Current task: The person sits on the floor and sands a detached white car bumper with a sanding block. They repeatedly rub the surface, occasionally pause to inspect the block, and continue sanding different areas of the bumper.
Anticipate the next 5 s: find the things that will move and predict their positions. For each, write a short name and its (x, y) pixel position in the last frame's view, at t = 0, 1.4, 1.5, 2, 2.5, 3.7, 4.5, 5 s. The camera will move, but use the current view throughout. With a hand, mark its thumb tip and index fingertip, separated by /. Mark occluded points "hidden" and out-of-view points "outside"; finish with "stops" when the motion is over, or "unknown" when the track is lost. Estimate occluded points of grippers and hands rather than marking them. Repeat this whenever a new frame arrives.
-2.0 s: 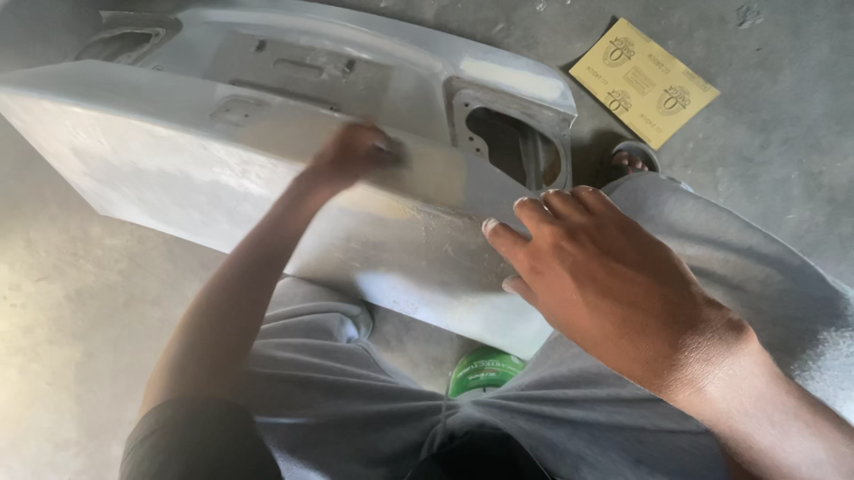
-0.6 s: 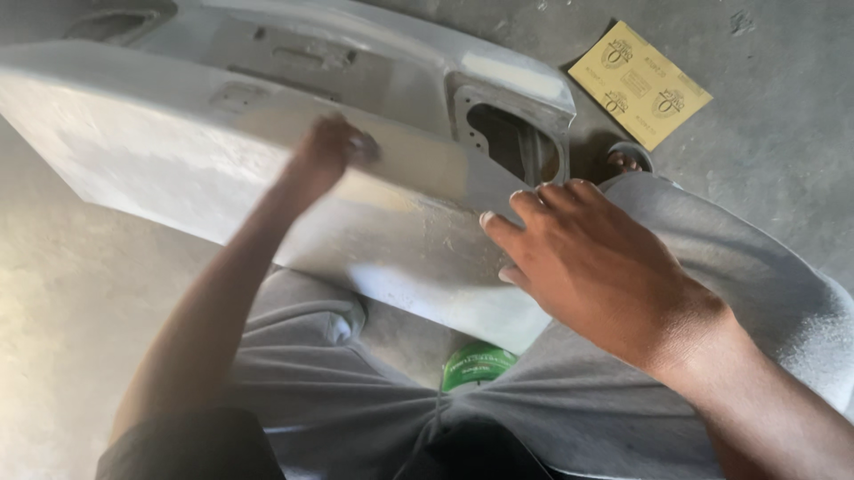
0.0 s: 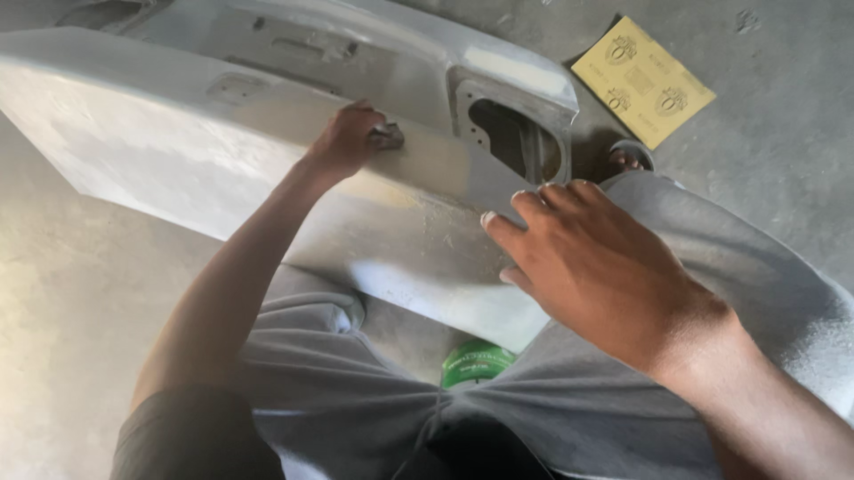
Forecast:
small grey sanding block: (387, 136) (348, 130) (360, 147) (330, 131) (376, 164) (520, 132) (708, 51) (707, 16)
left hand: (403, 150)/(397, 147) (354, 140)/(361, 136) (358, 149)/(366, 156) (333, 139)/(342, 134) (347, 170)/(373, 168) (396, 171)/(412, 171) (310, 171)/(311, 149) outside
right hand: (509, 277)/(495, 221) (493, 275)/(484, 215) (499, 280)/(492, 223) (502, 277)/(487, 220) (504, 281)/(494, 223) (542, 192)/(536, 154) (686, 39)/outside outside

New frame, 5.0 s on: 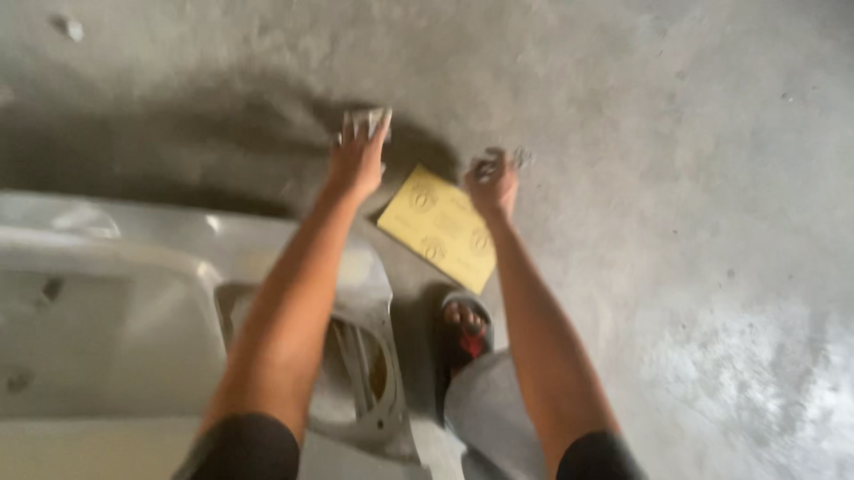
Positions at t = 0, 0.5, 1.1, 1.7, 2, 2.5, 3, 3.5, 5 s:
small grey sanding block: (488, 167) (380, 155) (65, 421) outside outside outside outside outside (81, 423)
folded piece of sandpaper: (368, 124) (316, 199) (66, 382) (84, 459) (73, 460) (93, 432) (122, 443) (105, 423) (114, 369)
left hand: (390, 150)/(400, 79) (277, 214)/(310, 191) (54, 456)/(29, 447) outside outside outside outside outside (108, 426)/(107, 388)
right hand: (468, 151)/(484, 135) (347, 139)/(357, 120) (40, 440)/outside outside outside outside outside outside outside

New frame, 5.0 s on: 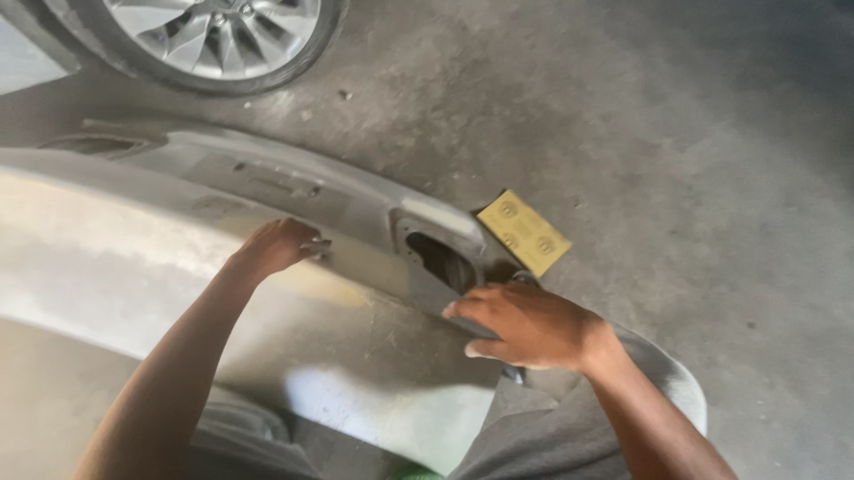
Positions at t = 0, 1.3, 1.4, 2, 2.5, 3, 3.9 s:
small grey sanding block: (315, 247) (304, 262) (317, 260) (394, 243) (400, 238) (410, 242) (416, 252)
folded piece of sandpaper: (315, 247) (304, 262) (317, 260) (391, 237) (397, 234) (407, 239) (406, 253)
left hand: (328, 251)/(329, 237) (299, 270)/(308, 249) (315, 269)/(325, 245) (394, 283)/(389, 229) (394, 277)/(393, 221) (401, 282)/(417, 234) (401, 262)/(400, 222)
right hand: (473, 348)/(458, 310) (457, 338)/(453, 308) (441, 325)/(440, 297) (410, 262)/(398, 225) (428, 249)/(407, 219) (419, 259)/(420, 220) (423, 289)/(427, 215)

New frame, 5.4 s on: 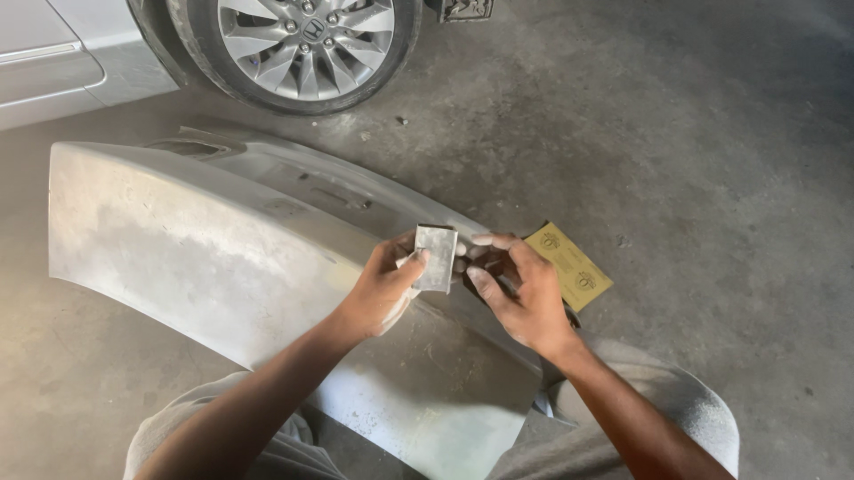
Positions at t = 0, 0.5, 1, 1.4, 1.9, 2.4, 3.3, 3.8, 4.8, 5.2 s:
small grey sanding block: (454, 261) (454, 271) (448, 273) (442, 275) (437, 267) (446, 272) (362, 232) (331, 246) (365, 283) (334, 253)
folded piece of sandpaper: (435, 259) (447, 270) (444, 270) (438, 268) (434, 263) (445, 269) (362, 232) (331, 246) (365, 283) (334, 253)
left hand: (429, 254)/(450, 242) (445, 262)/(466, 247) (453, 273)/(464, 249) (455, 279)/(457, 261) (452, 269)/(443, 244) (458, 276)/(454, 245) (344, 234)/(365, 221) (324, 245)/(343, 236) (346, 268)/(367, 271) (328, 259)/(354, 265)
right hand: (469, 277)/(477, 235) (449, 315)/(468, 233) (447, 326)/(454, 240) (445, 324)/(469, 223) (459, 285)/(458, 277) (457, 285)/(455, 270) (508, 272)/(508, 254) (516, 325)/(512, 289) (522, 348)/(511, 306) (515, 351)/(507, 308)

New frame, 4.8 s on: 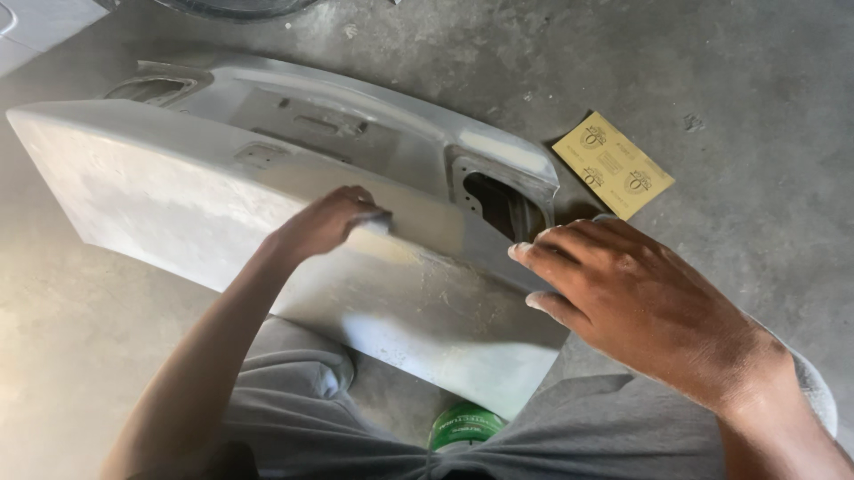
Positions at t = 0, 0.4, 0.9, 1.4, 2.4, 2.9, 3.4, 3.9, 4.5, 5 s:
small grey sanding block: (374, 220) (336, 189) (360, 195) (391, 218) (352, 193) (387, 209) (397, 234) (348, 208) (342, 212) (281, 181)
folded piece of sandpaper: (374, 220) (336, 189) (360, 195) (391, 218) (352, 193) (387, 209) (397, 234) (348, 208) (342, 212) (281, 181)
left hand: (350, 207)/(374, 207) (331, 198)/(362, 199) (353, 198)/(367, 189) (372, 203)/(381, 191) (352, 202)/(368, 189) (369, 213)/(392, 210) (370, 223)/(389, 221) (326, 213)/(358, 211) (308, 216)/(342, 209) (283, 199)/(307, 190)
right hand: (540, 309)/(527, 255) (532, 310)/(523, 257) (524, 320)/(514, 262) (518, 321)/(505, 264) (548, 318)/(542, 256) (545, 321)/(538, 261) (538, 329)/(528, 264) (530, 322)/(519, 260) (523, 327)/(509, 266) (525, 322)/(512, 259)

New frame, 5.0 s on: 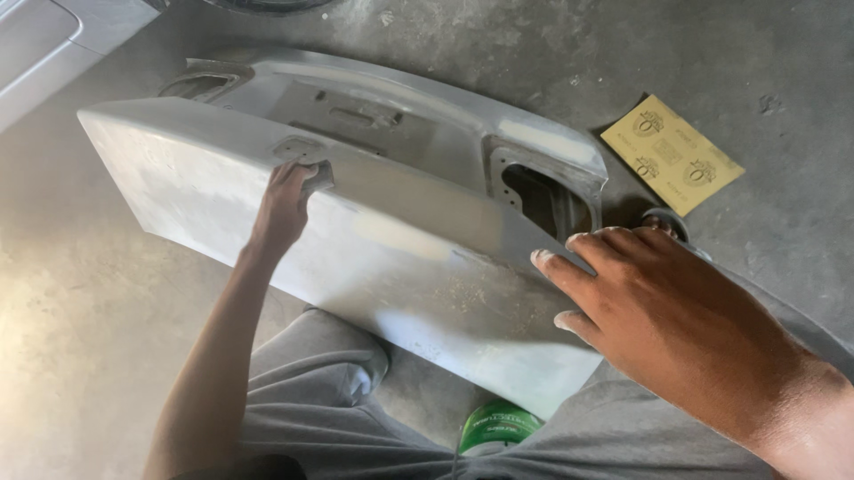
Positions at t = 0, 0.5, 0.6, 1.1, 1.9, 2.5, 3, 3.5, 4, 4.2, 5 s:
small grey sanding block: (318, 175) (348, 187) (297, 168) (342, 184) (357, 188) (389, 195) (416, 206) (435, 214) (423, 187) (462, 212) (484, 246)
folded piece of sandpaper: (318, 175) (348, 187) (297, 168) (342, 184) (357, 188) (389, 195) (416, 206) (435, 214) (423, 187) (462, 212) (484, 246)
left hand: (320, 193)/(343, 184) (318, 196)/(332, 186) (304, 189)/(320, 177) (319, 194)/(329, 186) (332, 197)/(363, 189) (375, 204)/(404, 194) (399, 208)/(423, 214) (418, 200)/(431, 204) (446, 203)/(440, 198) (460, 219)/(465, 206) (473, 236)/(484, 222)
right hand: (567, 330)/(554, 261) (559, 326)/(547, 260) (565, 320)/(555, 257) (546, 318)/(535, 253) (549, 331)/(533, 265) (545, 333)/(533, 270) (554, 327)/(541, 264) (540, 325)/(527, 264) (564, 320)/(548, 259) (564, 324)/(548, 261) (557, 332)/(542, 267)

